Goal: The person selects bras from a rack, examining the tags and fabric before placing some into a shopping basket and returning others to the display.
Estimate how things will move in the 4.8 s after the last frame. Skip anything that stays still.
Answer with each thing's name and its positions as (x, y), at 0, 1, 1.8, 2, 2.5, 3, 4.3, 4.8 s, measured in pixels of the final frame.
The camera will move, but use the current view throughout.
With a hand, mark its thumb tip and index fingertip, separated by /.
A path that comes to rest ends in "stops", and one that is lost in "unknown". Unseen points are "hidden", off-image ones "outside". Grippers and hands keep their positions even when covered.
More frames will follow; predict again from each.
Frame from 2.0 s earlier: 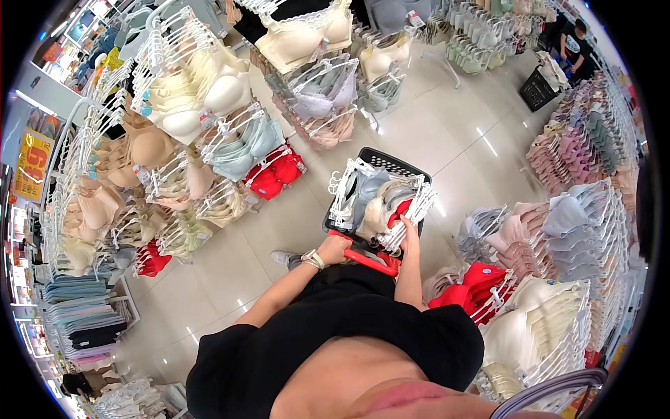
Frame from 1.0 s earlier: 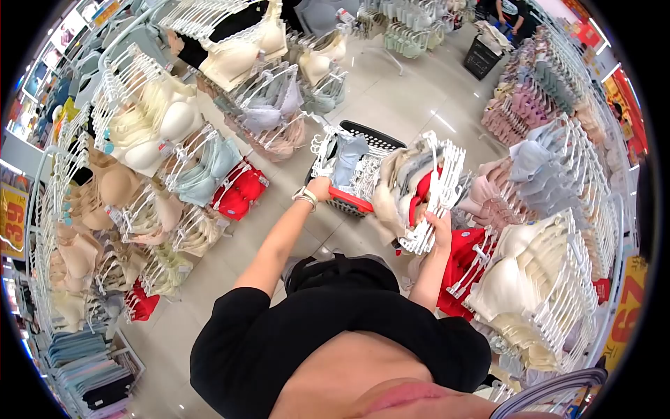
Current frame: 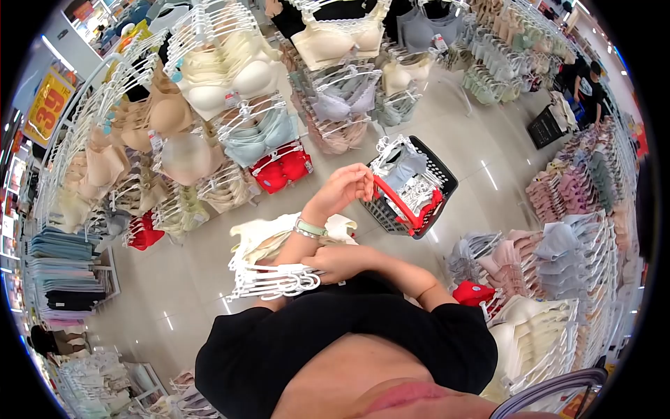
black shopping basket with red handle: (410, 186) (410, 186) (410, 186) (410, 186) (392, 180) (385, 181) (324, 197) (314, 198)
bunch of bras on white hangers: (283, 255) (285, 263) (249, 282) (251, 291) (242, 281) (205, 291) hidden hidden
cream bra on a hanger: (283, 236) (299, 197) (321, 211) (300, 219) (306, 223) (261, 228) hidden hidden
red bra on a hanger: hidden (255, 258) (235, 268) (229, 270) (214, 278) (179, 292) hidden hidden
left hand: (361, 172)/(369, 179) (375, 198)/(379, 206) (248, 192)/(256, 189) (284, 209)/(294, 196) (287, 195)/(330, 196) (241, 201)/(281, 193) unknown
right hand: (315, 280)/(314, 272) (369, 229)/(373, 230) (413, 209)/(418, 209) (406, 186)/(405, 187) (395, 187)/(393, 187) (391, 203)/(401, 203) (358, 191)/(365, 195) (345, 190)/(354, 196)

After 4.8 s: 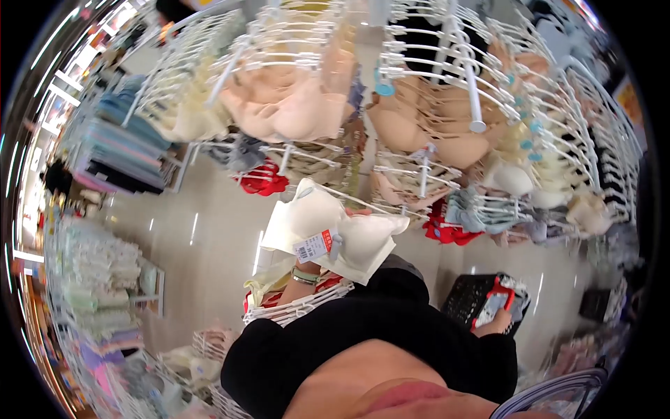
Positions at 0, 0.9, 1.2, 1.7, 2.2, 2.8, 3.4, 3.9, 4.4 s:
black shopping basket with red handle: (487, 304) (417, 291) (379, 288) (266, 274) stops
cream bra on a hanger: hidden hidden hidden (228, 221) (190, 203) (178, 128) stops
pale green bra on a hanger: hidden hidden hidden hidden (158, 269) (159, 266) (177, 254) (199, 216) (189, 207)
red bra on a hanger: hidden hidden hidden hidden (160, 277) (161, 280) (171, 271) (164, 256) (163, 256)
right hand: (503, 308)/(502, 314) (423, 301)/(428, 305) (380, 298)/(385, 301) (272, 211)/(273, 221) (191, 159)/(199, 158) (167, 109)/(172, 107) (191, 270)/(196, 267) (215, 212)/(219, 208) (225, 200)/(225, 191)

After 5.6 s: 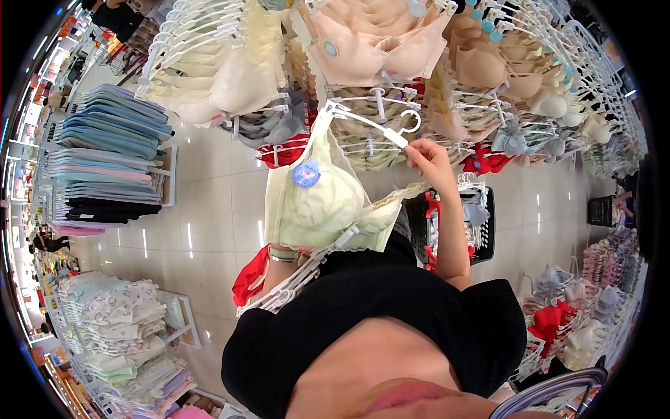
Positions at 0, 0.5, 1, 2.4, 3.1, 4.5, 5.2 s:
bunch of bras on white hangers: (272, 285) (280, 271) (284, 280) (317, 274) (288, 255) (270, 286) (276, 285)
pale green bra on a hanger: (333, 204) (362, 204) (372, 179) (365, 163) stops
red bra on a hanger: (254, 279) (265, 263) (267, 276) (303, 279) (285, 240) (340, 190) (355, 186)
left hand: (289, 207)/(312, 175) (330, 204)/(339, 185) (310, 199)/(304, 186) (322, 193)/(319, 188) (278, 148)/(281, 146) (311, 190)/(337, 183) (306, 189)/(353, 176)
right hand: (409, 150)/(406, 152) (417, 161)/(418, 160) (374, 177)/(381, 173) (372, 158)/(373, 160) (322, 236)/(312, 228) (447, 146)/(440, 141) (442, 149)/(438, 146)

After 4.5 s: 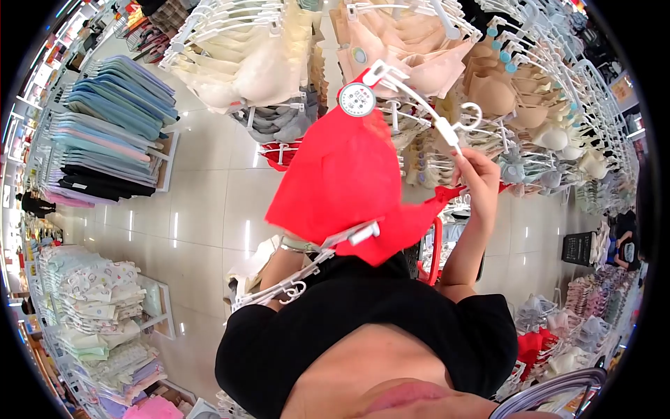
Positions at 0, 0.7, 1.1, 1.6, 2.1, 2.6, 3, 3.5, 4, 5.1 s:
bunch of bras on white hangers: (272, 277) (281, 275) (284, 277) (287, 274) (281, 270) (272, 277) (269, 286) (271, 294) (250, 302) (191, 231)
red bra on a hanger: (356, 189) (369, 187) (367, 184) (375, 185) (376, 193) (372, 204) (351, 203) (323, 189) (315, 193) (294, 169)
cream bra on a hanger: (256, 262) (265, 256) (265, 258) (269, 255) (266, 252) (260, 256) (254, 270) (253, 286) (244, 279) (194, 221)
left hand: (328, 185)/(352, 182) (324, 182)/(369, 177) (314, 175)/(361, 168) (309, 174)/(361, 165) (346, 215)/(367, 215) (362, 230)/(375, 220) (345, 228)/(348, 216) (273, 212)/(285, 202) (235, 224)/(245, 215) (181, 191)/(190, 187)
right hand: (460, 159)/(454, 155) (452, 163)/(448, 161) (449, 162)/(446, 162) (453, 167)/(449, 166) (451, 175)/(450, 171) (441, 173)/(439, 168) (411, 160)/(410, 161) (359, 166)/(361, 165) (316, 177)/(319, 177) (298, 169)/(302, 170)

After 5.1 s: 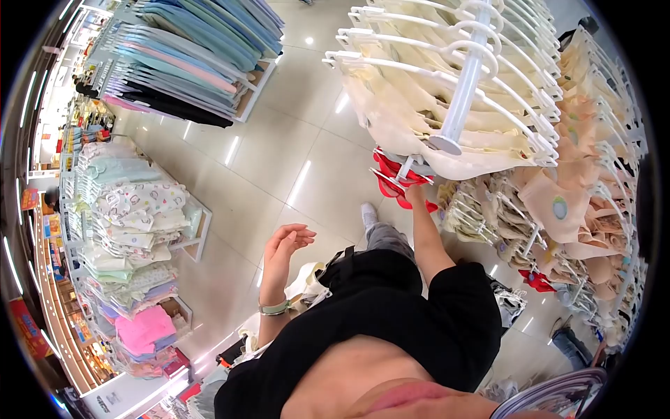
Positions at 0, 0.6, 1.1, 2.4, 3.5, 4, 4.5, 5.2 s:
black shopping basket with red handle: (508, 304) (508, 304) (508, 304) (508, 304) (508, 304) (508, 304) (517, 346) (515, 357)
bunch of bras on white hangers: (298, 293) (295, 289) (295, 293) (374, 345) (472, 368) (490, 382) (484, 390) (467, 394)
red bra on a hanger: (401, 186) (398, 181) (400, 172) (406, 177) stops
cream bra on a hanger: (304, 281) (300, 277) (300, 280) (387, 329) (486, 361) (500, 375) (495, 383) (477, 387)
left hand: (293, 233)/(305, 227) (290, 230)/(300, 224) (286, 235)/(297, 229) (399, 295)/(410, 290) (522, 335)/(523, 333) (535, 350)/(534, 348) (527, 361)/(528, 359) (513, 358)/(514, 354)
right hand: (405, 188)/(408, 190) (393, 175)/(401, 177) (405, 168)/(411, 162) outside unknown

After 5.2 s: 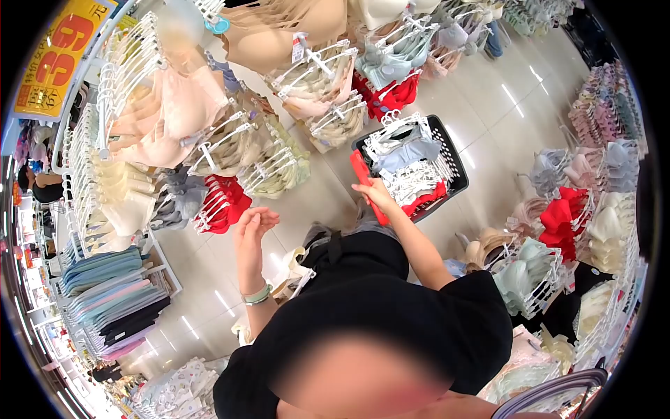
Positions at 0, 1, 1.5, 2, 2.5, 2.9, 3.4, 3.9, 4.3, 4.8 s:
black shopping basket with red handle: (410, 168) (450, 164) (430, 172) (430, 172) (430, 172) (430, 172) (430, 172) (430, 172) hidden hidden
bunch of bras on white hangers: (281, 288) (311, 266) (291, 276) (290, 285) (302, 289) (273, 307) (270, 302) (270, 321) (214, 331) (185, 335)
cream bra on a hanger: (291, 270) (319, 243) (303, 254) (281, 223) (311, 166) (307, 201) (308, 203) (256, 241) (191, 273) (151, 286)
left hand: (256, 216)/(267, 209) (305, 188)/(316, 182) (292, 149)/(302, 147) (321, 166)/(329, 167) (278, 193)/(284, 189) (290, 194)/(322, 170) (271, 194)/(306, 170) (244, 236)/(257, 213) (180, 267)/(184, 241) (148, 305)/(145, 284)
right hand: (354, 186)/(363, 191) (415, 164)/(418, 166) (322, 234)/(317, 228) (315, 218)/(319, 219) (375, 185)/(370, 178) (400, 137)/(392, 140) (382, 162)/(372, 152) (289, 175)/(280, 166) (190, 223)/(183, 217) (132, 219)/(130, 217)

